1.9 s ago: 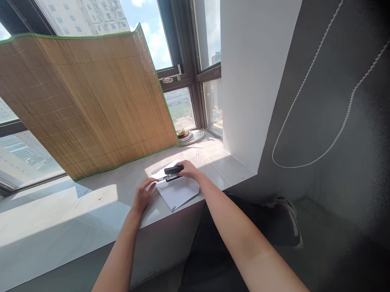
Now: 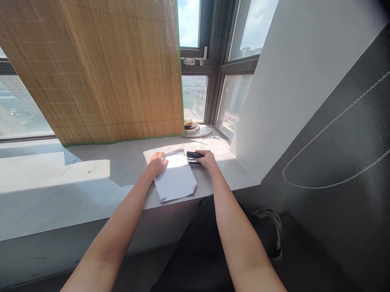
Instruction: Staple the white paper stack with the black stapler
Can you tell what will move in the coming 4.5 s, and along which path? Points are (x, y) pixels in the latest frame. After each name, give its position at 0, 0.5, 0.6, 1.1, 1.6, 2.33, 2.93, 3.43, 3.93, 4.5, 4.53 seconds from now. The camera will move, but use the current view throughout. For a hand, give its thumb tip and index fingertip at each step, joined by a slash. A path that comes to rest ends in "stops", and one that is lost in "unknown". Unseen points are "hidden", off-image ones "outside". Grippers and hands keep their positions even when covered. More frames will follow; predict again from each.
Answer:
black stapler: (195, 157) (190, 159) (189, 158) (187, 160) (187, 160) (185, 161) (190, 157) (193, 151) (164, 163) (200, 161) (202, 161)
white paper stack: (174, 176) (173, 179) (175, 178) (174, 179) (173, 179) (173, 179) (173, 178) (173, 179) (168, 180) (205, 174) (207, 174)
left hand: (166, 161)/(166, 156) (176, 172)/(181, 170) (178, 173)/(184, 171) (177, 174)/(185, 168) (178, 173)/(185, 169) (178, 173)/(185, 169) (178, 173)/(184, 168) (178, 171)/(182, 164) (146, 155)/(149, 155) stops
right hand: (194, 160)/(193, 153) (190, 160)/(184, 154) (189, 160)/(183, 154) (187, 160)/(179, 156) (186, 161)/(178, 158) (185, 162)/(178, 162) (194, 160)/(186, 152) (194, 154)/(195, 152) (167, 167)/(167, 164) (201, 166)/(200, 163) (202, 166)/(202, 163)

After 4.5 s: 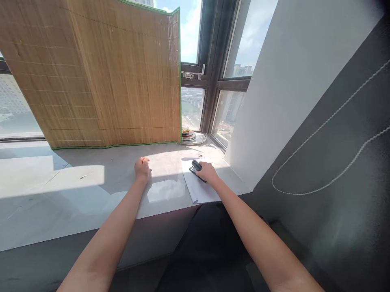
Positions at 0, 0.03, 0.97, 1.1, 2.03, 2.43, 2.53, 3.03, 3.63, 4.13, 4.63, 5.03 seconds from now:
black stapler: (197, 168) (198, 168) (204, 170) (204, 170) (204, 170) (204, 170) (204, 170) (204, 170) (204, 170) (171, 173) stops
white paper stack: (202, 182) (203, 182) (205, 180) (204, 180) (171, 183) (147, 192) (146, 193) (165, 191) (175, 192) (178, 194) stops
left hand: (147, 161)/(150, 161) (147, 161)/(150, 161) (146, 162)/(148, 163) (146, 162)/(147, 163) (126, 168)/(129, 170) (103, 179)/(105, 178) (103, 179)/(105, 178) (105, 177)/(107, 177) (155, 175)/(161, 172) (160, 173)/(161, 177) (155, 171)/(159, 169) (154, 171)/(157, 167)
right hand: (198, 173)/(197, 170) (199, 173)/(199, 170) (198, 162)/(197, 162) (199, 162)/(197, 163) (165, 165)/(166, 158) (144, 167)/(144, 160) (147, 168)/(143, 166) (163, 177)/(160, 179) (173, 164)/(170, 165) (177, 175)/(174, 174) (183, 168)/(186, 174) (184, 167)/(184, 173)

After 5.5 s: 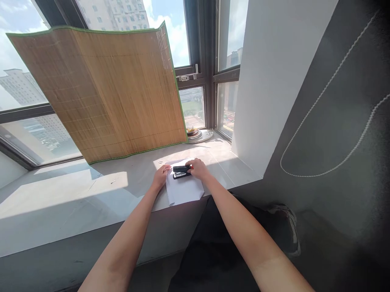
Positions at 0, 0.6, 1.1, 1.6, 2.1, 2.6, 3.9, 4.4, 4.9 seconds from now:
black stapler: (182, 171) (183, 170) (181, 170) (179, 170) (163, 173) (171, 166) (171, 170) (179, 171) (179, 171)
left hand: (167, 172)/(172, 168) (171, 172)/(174, 170) (160, 162)/(168, 165) (153, 162)/(166, 164) (149, 171)/(156, 166) (151, 172)/(149, 166) (168, 170)/(165, 167) (158, 167)/(162, 165) (147, 168)/(147, 181)
right hand: (189, 171)/(185, 167) (196, 162)/(194, 168) (193, 165)/(193, 170) (182, 172)/(182, 168) (166, 176)/(163, 179) (175, 169)/(174, 166) (169, 172)/(167, 173) (186, 159)/(182, 162) (203, 161)/(202, 156)

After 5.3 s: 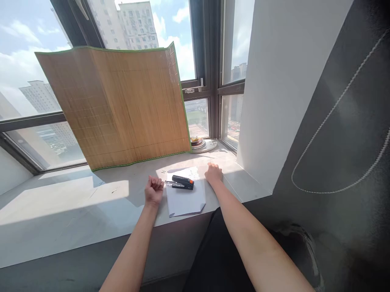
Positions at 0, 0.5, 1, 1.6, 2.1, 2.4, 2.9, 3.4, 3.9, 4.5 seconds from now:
left hand: (151, 175)/(152, 186) (164, 175)/(165, 172) (159, 180)/(160, 185) (167, 182)/(168, 178) (168, 183)/(169, 183) (172, 185)/(173, 186) (174, 185)/(174, 186) (172, 184)/(174, 186) (174, 185)/(176, 185) (178, 191)/(175, 190)
right hand: (210, 171)/(207, 165) (208, 173)/(204, 169) (199, 175)/(191, 169) (182, 184)/(178, 178) (185, 181)/(179, 175) (184, 184)/(178, 178) (185, 183)/(179, 177) (187, 183)/(180, 177) (187, 182)/(181, 176) (189, 185)/(182, 180)

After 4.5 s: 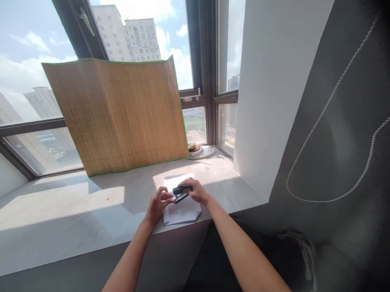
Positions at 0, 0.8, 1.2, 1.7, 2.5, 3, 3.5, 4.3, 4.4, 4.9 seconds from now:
black stapler: (182, 192) (203, 179) (198, 181) (193, 182) (188, 180) (186, 181) (183, 182) (190, 179) (192, 178) (187, 176)
left hand: (174, 198)/(171, 197) (172, 197)/(174, 191) (172, 198)/(172, 193) (188, 201)/(190, 191) (192, 202)/(194, 190) (193, 201)/(195, 190) unknown
right hand: (185, 192)/(178, 187) (207, 179)/(201, 173) (202, 182)/(195, 177) (197, 183)/(189, 178) (197, 182)/(187, 179) (197, 182)/(187, 180) (197, 183)/(187, 180) (204, 183)/(194, 175) (206, 182)/(199, 172) (195, 180)/(195, 175)

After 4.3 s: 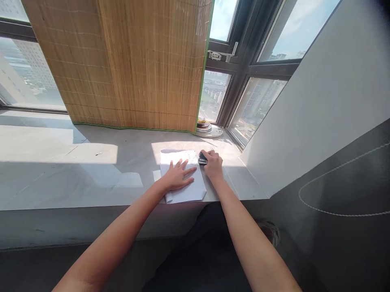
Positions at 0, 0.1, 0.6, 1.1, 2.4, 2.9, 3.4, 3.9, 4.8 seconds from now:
black stapler: (204, 158) (206, 157) (207, 154) (188, 162) (144, 167) (144, 167) (144, 167) (181, 172) (186, 170)
white paper stack: (182, 177) (182, 176) (185, 176) (191, 178) (154, 181) (142, 185) (180, 184) (180, 184) (177, 181)
left hand: (194, 179)/(197, 168) (194, 179)/(195, 166) (172, 152)/(175, 155) (151, 152)/(151, 158) (108, 162)/(109, 166) (110, 162)/(109, 166) (123, 161)/(124, 167) (161, 165)/(166, 165) (158, 164)/(164, 162)
right hand: (208, 164)/(200, 153) (210, 163)/(205, 151) (201, 158)/(202, 154) (186, 168)/(184, 162) (151, 155)/(153, 148) (143, 162)/(140, 166) (178, 163)/(172, 165) (171, 162)/(174, 164) (179, 160)/(174, 157)

